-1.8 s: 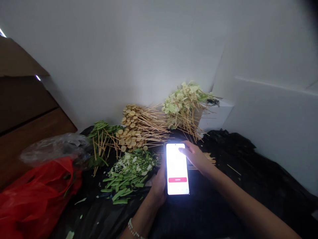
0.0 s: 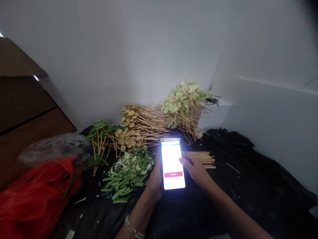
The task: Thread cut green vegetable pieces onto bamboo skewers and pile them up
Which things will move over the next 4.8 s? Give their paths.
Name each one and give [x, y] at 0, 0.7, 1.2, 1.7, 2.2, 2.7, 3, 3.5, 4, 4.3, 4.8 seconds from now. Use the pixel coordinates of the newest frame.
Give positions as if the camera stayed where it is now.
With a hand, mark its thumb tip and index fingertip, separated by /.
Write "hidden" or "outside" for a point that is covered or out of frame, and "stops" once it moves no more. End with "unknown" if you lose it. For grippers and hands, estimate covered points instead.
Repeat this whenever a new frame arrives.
smartphone: [172, 165] [172, 166] [173, 165] [172, 165] [173, 166] [173, 166] [172, 165] [174, 164] [180, 163] [190, 159] [221, 150]
left hand: [161, 156]/[173, 154] [163, 157]/[173, 156] [162, 157]/[174, 156] [161, 157]/[174, 156] [163, 157]/[173, 155] [163, 156]/[174, 154] [162, 155]/[174, 153] [164, 159]/[175, 155] [170, 159]/[182, 156] [172, 159]/[179, 157] [158, 160]/[164, 158]
right hand: [179, 158]/[175, 158] [180, 162]/[176, 158] [181, 172]/[180, 162] [180, 173]/[179, 162] [180, 159]/[176, 156] [180, 160]/[176, 157] [182, 166]/[179, 157] [171, 184]/[186, 156] [177, 179]/[193, 155] [191, 172]/[204, 150] [220, 164]/[235, 146]

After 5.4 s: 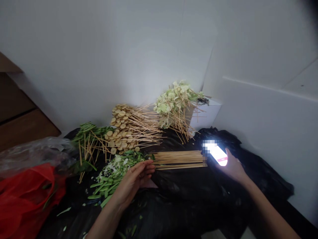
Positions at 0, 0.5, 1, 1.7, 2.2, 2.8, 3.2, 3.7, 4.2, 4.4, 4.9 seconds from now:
smartphone: [216, 153] [208, 157] stops
bamboo skewer: hidden hidden hidden [150, 162] [148, 161] [146, 170] [148, 168] [157, 171] [155, 172] [156, 173] [149, 173]
cut green vegetable piece: hidden hidden hidden hidden [112, 172] [120, 168] [120, 168] [122, 166] [122, 168] [122, 167] [116, 169]
left hand: [146, 164]/[152, 161] [106, 160]/[111, 160] [109, 165]/[113, 170] [105, 182]/[111, 178] [111, 174]/[114, 172] [119, 169]/[121, 164] [120, 169]/[121, 165] [121, 167]/[121, 164] [122, 169]/[121, 165] [121, 169]/[121, 165] [115, 170]/[116, 166]
right hand: [216, 163]/[226, 149] [194, 156]/[194, 146] [157, 162]/[156, 165] [152, 163]/[150, 165] [150, 164]/[143, 163] [139, 171]/[128, 164] [140, 171]/[129, 164] [137, 171]/[130, 162] [134, 174]/[129, 164] [134, 173]/[130, 166] [139, 172]/[132, 169]

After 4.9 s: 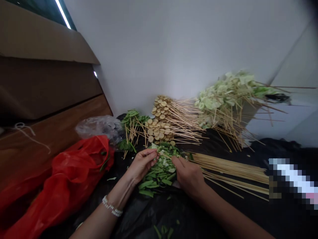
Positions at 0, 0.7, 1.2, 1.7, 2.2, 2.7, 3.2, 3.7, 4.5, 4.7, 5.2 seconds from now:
bamboo skewer: [191, 171] [192, 176] [193, 175] [194, 177] [193, 171] [194, 170] [192, 171] [190, 172] [191, 172] [190, 173] [190, 175]
cut green vegetable piece: [158, 155] [160, 157] [163, 160] [168, 163] [174, 159] [174, 157] [174, 158] [172, 159] [172, 158] [170, 159] [169, 162]
cut green vegetable piece: hidden hidden hidden hidden hidden hidden [150, 168] [151, 153] [154, 154] [156, 156] [165, 162]
left hand: [158, 154]/[157, 151] [160, 157]/[159, 154] [162, 159]/[162, 156] [167, 165]/[167, 162] [154, 171]/[151, 172] [151, 172]/[153, 172] [153, 174]/[154, 174] [151, 151]/[151, 153] [155, 155]/[155, 152] [155, 155]/[156, 153] [163, 161]/[162, 159]
right hand: [180, 165]/[172, 160] [180, 168]/[172, 163] [176, 167]/[171, 162] [176, 167]/[171, 168] [180, 164]/[175, 163] [179, 163]/[175, 164] [178, 163]/[175, 164] [177, 165]/[172, 161] [178, 166]/[170, 160] [178, 167]/[170, 162] [177, 169]/[170, 168]

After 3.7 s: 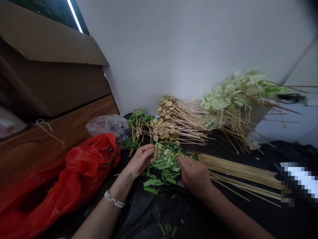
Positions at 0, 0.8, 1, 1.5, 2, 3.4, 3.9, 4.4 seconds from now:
cut green vegetable piece: [157, 151] [159, 152] [161, 154] [169, 159] [172, 155] stops
cut green vegetable piece: hidden hidden hidden hidden hidden [145, 163] [156, 151] [155, 150]
left hand: [156, 149]/[157, 150] [160, 152]/[160, 150] [160, 153]/[160, 151] [168, 158]/[167, 157] [165, 154]/[162, 154] [147, 165]/[146, 163] [155, 151]/[157, 149] [155, 149]/[157, 147]
right hand: [182, 163]/[177, 159] [182, 164]/[175, 158] [182, 166]/[174, 160] [181, 167]/[175, 166] [179, 165]/[176, 163] [183, 165]/[177, 159] stops

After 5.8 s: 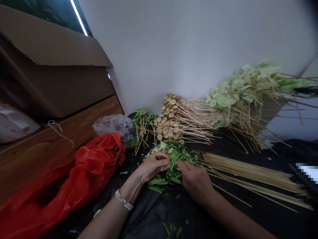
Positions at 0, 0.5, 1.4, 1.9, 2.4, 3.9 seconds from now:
bamboo skewer: [198, 175] [200, 168] [199, 169] [197, 170] [198, 170] [199, 173]
cut green vegetable piece: [176, 161] [183, 152] [181, 154] [179, 157] [179, 157] [177, 160]
cut green vegetable piece: [174, 160] [180, 151] [179, 153] [176, 156] [177, 156] [175, 158]
cut green vegetable piece: [171, 159] [178, 150] [176, 152] [174, 155] [174, 155] [173, 158]
cut green vegetable piece: hidden [165, 162] [160, 149] [159, 150] [161, 151] [171, 157]
left hand: [169, 160]/[168, 158] [168, 163]/[168, 162] [162, 149]/[160, 148] [160, 148]/[158, 148] [161, 150]/[159, 149] [171, 159]/[169, 158]
right hand: [185, 169]/[177, 162] [191, 161]/[183, 155] [189, 163]/[182, 158] [188, 165]/[180, 160] [188, 166]/[180, 161] [186, 168]/[178, 162]

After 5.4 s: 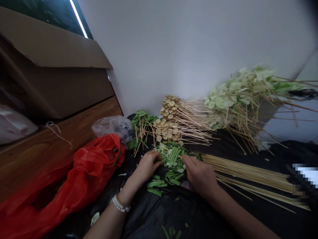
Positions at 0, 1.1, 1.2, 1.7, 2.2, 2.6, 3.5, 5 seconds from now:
cut green vegetable piece: [161, 160] [159, 147] [157, 146] [158, 149] [160, 145] [160, 146] [160, 148] [159, 149]
left hand: [163, 162]/[162, 163] [160, 150]/[158, 148] [159, 148]/[157, 147] [158, 146]/[157, 150] [158, 147]/[157, 149] [159, 148]/[159, 146] [159, 149]/[158, 147] [160, 150]/[161, 153]

